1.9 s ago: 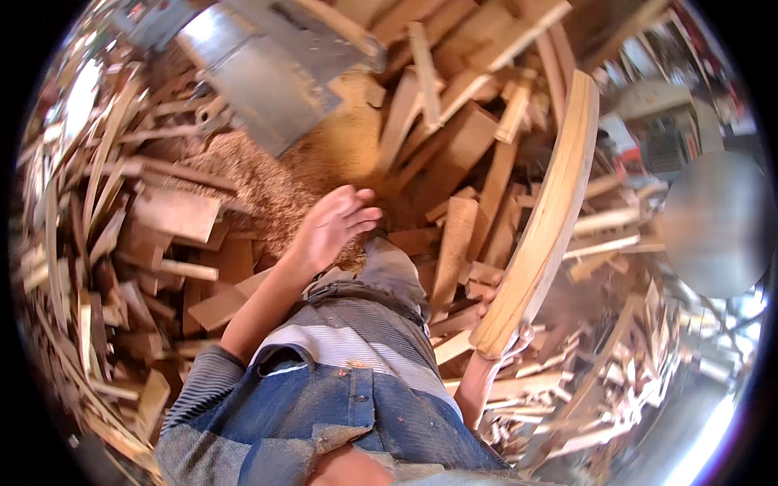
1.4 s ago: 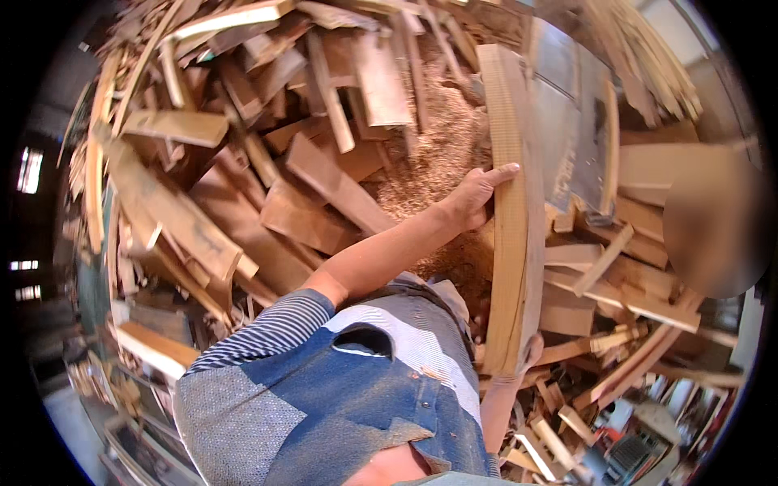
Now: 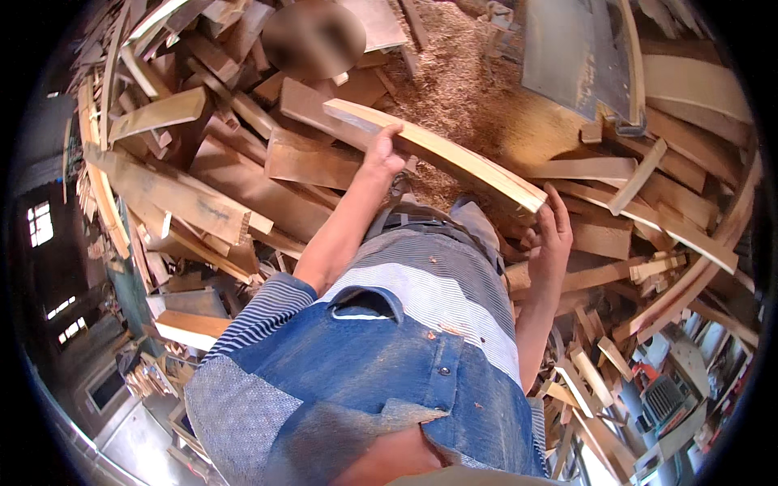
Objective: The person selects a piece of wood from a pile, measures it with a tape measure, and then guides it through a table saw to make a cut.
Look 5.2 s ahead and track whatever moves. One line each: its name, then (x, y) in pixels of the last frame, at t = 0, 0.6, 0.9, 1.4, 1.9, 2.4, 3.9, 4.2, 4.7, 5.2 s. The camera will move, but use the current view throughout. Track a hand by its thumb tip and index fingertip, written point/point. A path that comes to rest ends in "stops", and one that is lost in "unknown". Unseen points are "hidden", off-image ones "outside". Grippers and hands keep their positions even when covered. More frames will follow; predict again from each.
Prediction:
thick wooden plank: (438, 156) (427, 149) (446, 143) (563, 172) (649, 113) (587, 94) (550, 61) (550, 50) (548, 31) (552, 17)
left hand: (400, 123)/(400, 122) (419, 127)/(415, 127) (435, 122)/(433, 124) (512, 130)/(515, 138) (617, 140)/(599, 115) (581, 60)/(593, 83) (557, 45)/(542, 42) (554, 35)/(540, 32) (553, 23)/(537, 19) (559, 25)/(544, 23)
right hand: (544, 207)/(547, 189) (534, 232)/(528, 224) (545, 253)/(540, 231) (585, 190)/(593, 159) (672, 116)/(661, 112) (582, 212)/(585, 196) (539, 152)/(556, 126) (539, 137)/(556, 112) (540, 119)/(557, 95) (549, 71)/(560, 50)

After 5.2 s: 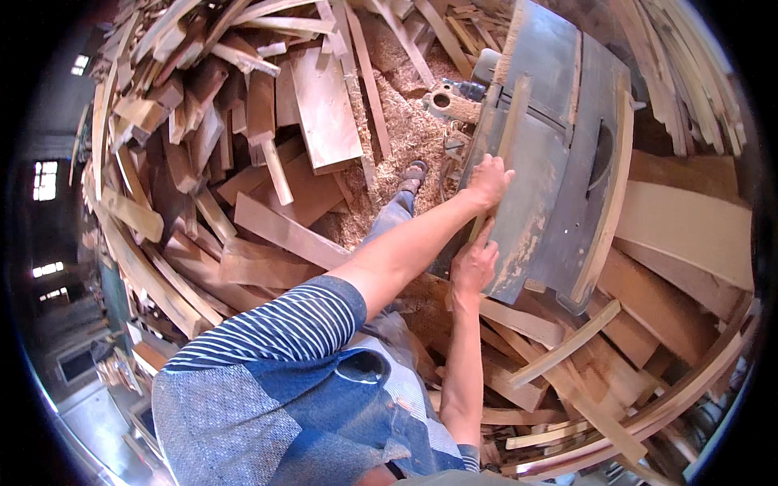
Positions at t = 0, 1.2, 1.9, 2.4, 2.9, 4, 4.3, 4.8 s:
thick wooden plank: (502, 164) (498, 184) (521, 107) (534, 63) (541, 55) (502, 201) (514, 161) (532, 93)
left hand: (511, 173)/(496, 166) (390, 240)/(383, 232) (400, 220)/(390, 212) (401, 203)/(394, 195) (401, 200)/(392, 195) (401, 227)/(393, 221) (399, 219)/(392, 214) (399, 208)/(391, 200)
right hand: (470, 246)/(493, 220) (483, 239)/(504, 211) (521, 138)/(535, 113) (539, 72)/(549, 54) (543, 69)/(554, 52) (478, 266)/(502, 243) (500, 210)/(523, 183) (533, 119)/(547, 96)

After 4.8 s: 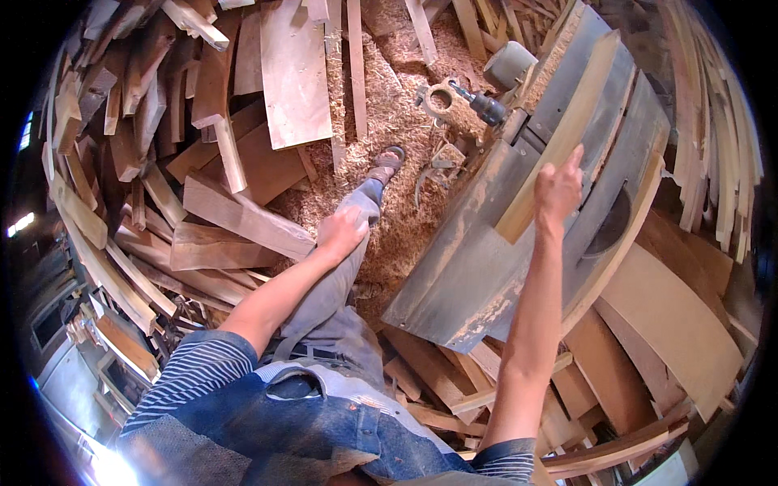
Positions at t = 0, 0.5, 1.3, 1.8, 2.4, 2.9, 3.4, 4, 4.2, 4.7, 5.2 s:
thick wooden plank: (565, 136) (591, 89) (514, 214) (475, 268) (542, 164) (582, 105) (601, 83) (492, 383) (458, 402) (444, 391) (439, 379)
left hand: (365, 223)/(358, 210) (369, 210)/(361, 199) (374, 234)/(365, 228) (364, 238)/(357, 233) (370, 222)/(363, 209) (372, 210)/(365, 199) (381, 200)/(374, 195) (472, 291)/(481, 284) (483, 330)/(500, 353) (460, 336)/(466, 326) (445, 316)/(459, 313)
right hand: (555, 169)/(582, 146) (591, 101)/(608, 85) (475, 268)/(510, 248) (429, 318)/(463, 305) (519, 208)/(553, 186) (578, 127)/(599, 108) (595, 103)/(610, 92) (479, 405)/(468, 377) (442, 427)/(434, 408) (419, 440)/(416, 421) (405, 418)/(407, 412)

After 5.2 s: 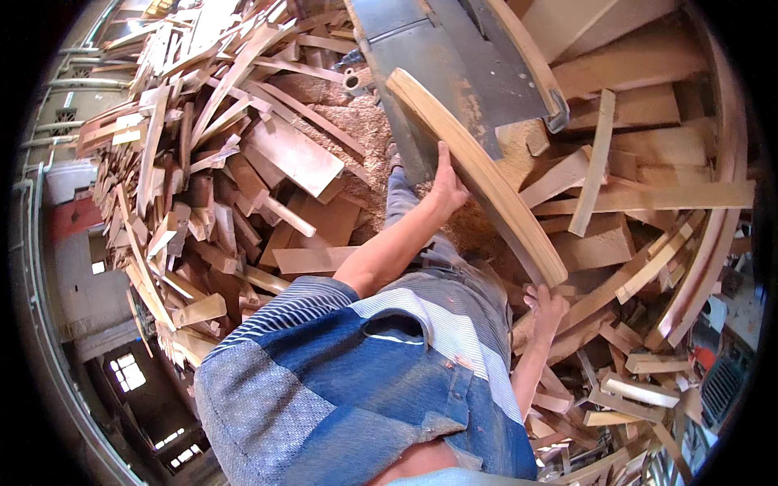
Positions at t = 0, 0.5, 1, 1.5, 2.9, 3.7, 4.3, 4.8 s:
thick wooden plank: (483, 180) (477, 177) (471, 178) (467, 178) (447, 144) stops
thin wooden strip: (597, 164) (597, 164) (597, 164) (597, 164) (596, 158) (552, 146) (524, 83) (531, 102)
left hand: (438, 141)/(466, 144) (444, 145)/(471, 149) (443, 154)/(459, 156) (446, 164)/(457, 175) (403, 208)/(398, 213) (414, 215)/(407, 214) (395, 215)/(389, 219) (397, 215)/(390, 218)
right hand: (542, 285)/(543, 281) (539, 285)/(539, 283) (537, 277)/(533, 280) (531, 276)/(528, 281) (576, 213)/(574, 216) (554, 230)/(563, 217) (545, 146)/(548, 145) (555, 165)/(549, 166)

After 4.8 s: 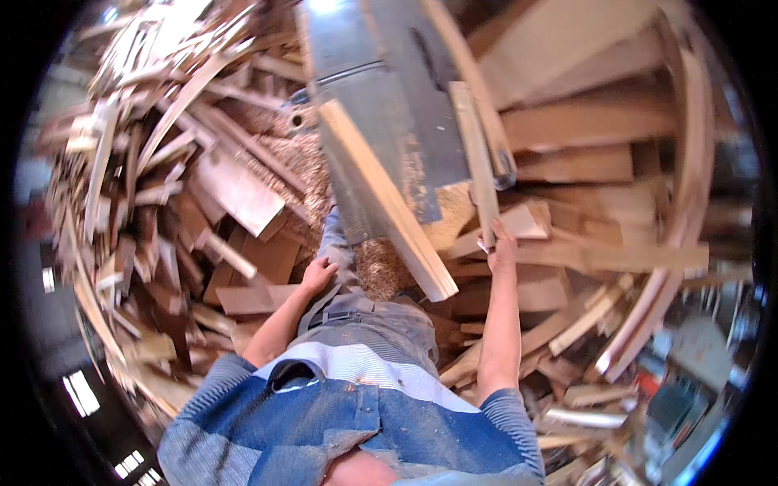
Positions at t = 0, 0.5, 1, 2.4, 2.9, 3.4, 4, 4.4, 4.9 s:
thin wooden strip: (475, 162) (487, 236) (480, 239) (471, 139) (477, 151) (476, 156) (476, 144) (484, 178) (473, 136)
left hand: (336, 266)/(329, 267) (342, 267)/(333, 255) (358, 269)/(348, 266) (338, 270)/(331, 265) (338, 270)/(331, 265) (338, 271)/(332, 269) (337, 271)/(330, 269) (343, 271)/(335, 267) (335, 271)/(329, 271)
right hand: (495, 220)/(489, 220) (485, 295)/(481, 290) (471, 302)/(473, 291) (486, 206)/(498, 199) (499, 209)/(493, 207) (504, 209)/(488, 209) (497, 209)/(506, 206) (497, 248)/(513, 242) (487, 202)/(513, 198)

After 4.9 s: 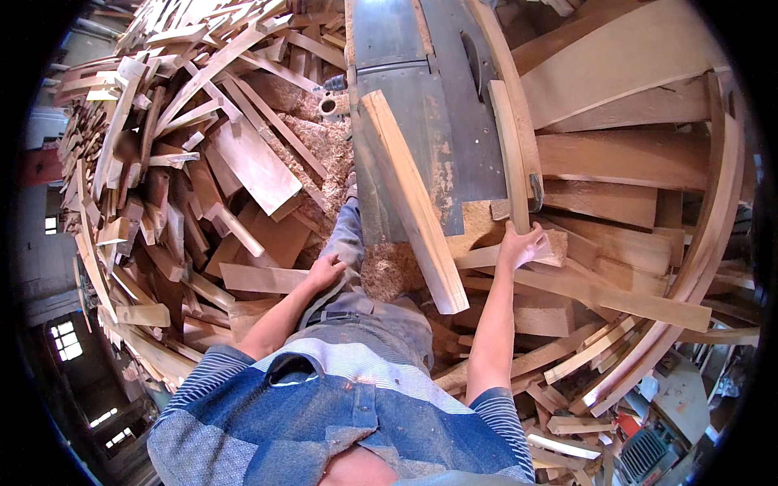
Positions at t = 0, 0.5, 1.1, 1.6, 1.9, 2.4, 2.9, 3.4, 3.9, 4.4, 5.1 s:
thick wooden plank: (415, 202) (415, 202) (415, 202) (415, 202) (420, 201) (449, 221) (487, 232) (496, 218) (493, 191) (495, 182) (491, 172)
thin wooden strip: (511, 156) (511, 150) (506, 131) (509, 137) stops
left hand: (347, 265)/(340, 263) (345, 266)/(338, 265) (341, 267)/(336, 267) (377, 236)/(366, 224) (405, 207)/(386, 189) (440, 187)/(434, 186) (479, 205)/(472, 185) (487, 190)/(479, 172) (481, 163)/(475, 148) (485, 172)/(479, 154) (481, 158)/(474, 141)
right hand: (511, 223)/(536, 225) (511, 217)/(543, 222) (509, 196)/(555, 204) (500, 263)/(518, 265) (461, 300)/(461, 294) (468, 335)/(469, 329) (490, 340)/(489, 337) (493, 330)/(490, 342) (497, 305)/(491, 320) (498, 298)/(493, 312) (496, 286)/(493, 302)

